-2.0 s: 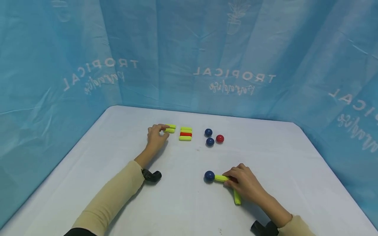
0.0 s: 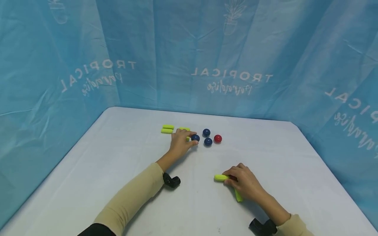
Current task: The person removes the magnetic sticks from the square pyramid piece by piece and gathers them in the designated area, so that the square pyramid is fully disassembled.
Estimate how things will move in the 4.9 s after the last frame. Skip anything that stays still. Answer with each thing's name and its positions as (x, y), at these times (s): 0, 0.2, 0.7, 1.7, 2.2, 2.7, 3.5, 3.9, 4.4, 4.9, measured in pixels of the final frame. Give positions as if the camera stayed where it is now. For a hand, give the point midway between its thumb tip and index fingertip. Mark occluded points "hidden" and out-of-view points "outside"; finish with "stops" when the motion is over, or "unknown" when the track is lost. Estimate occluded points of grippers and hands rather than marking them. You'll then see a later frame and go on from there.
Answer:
yellow magnetic stick: (221, 178) (221, 177) (219, 179) (218, 179) (217, 178) (217, 176) (177, 147) (166, 135) stops
yellow magnetic stick: (238, 195) (238, 195) (238, 195) (238, 195) (238, 195) (238, 195) (238, 195) (238, 195) (238, 195) (220, 189)
left hand: (194, 138) (195, 135) (199, 135) (196, 146) (214, 179) (214, 177) (175, 147) (163, 134) stops

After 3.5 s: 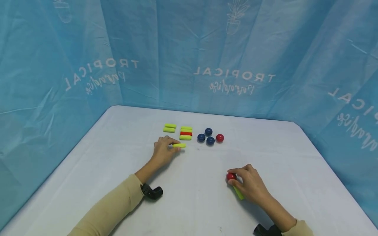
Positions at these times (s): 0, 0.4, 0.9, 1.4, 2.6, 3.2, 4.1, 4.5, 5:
yellow magnetic stick: (180, 146) (168, 134) stops
yellow magnetic stick: (239, 192) (239, 192) (239, 192) (222, 188) (218, 177) (208, 172) (169, 138) stops
left hand: (177, 146) (165, 133) (165, 133) (165, 131) (215, 176) (205, 172) (166, 138) (165, 135) (174, 161)

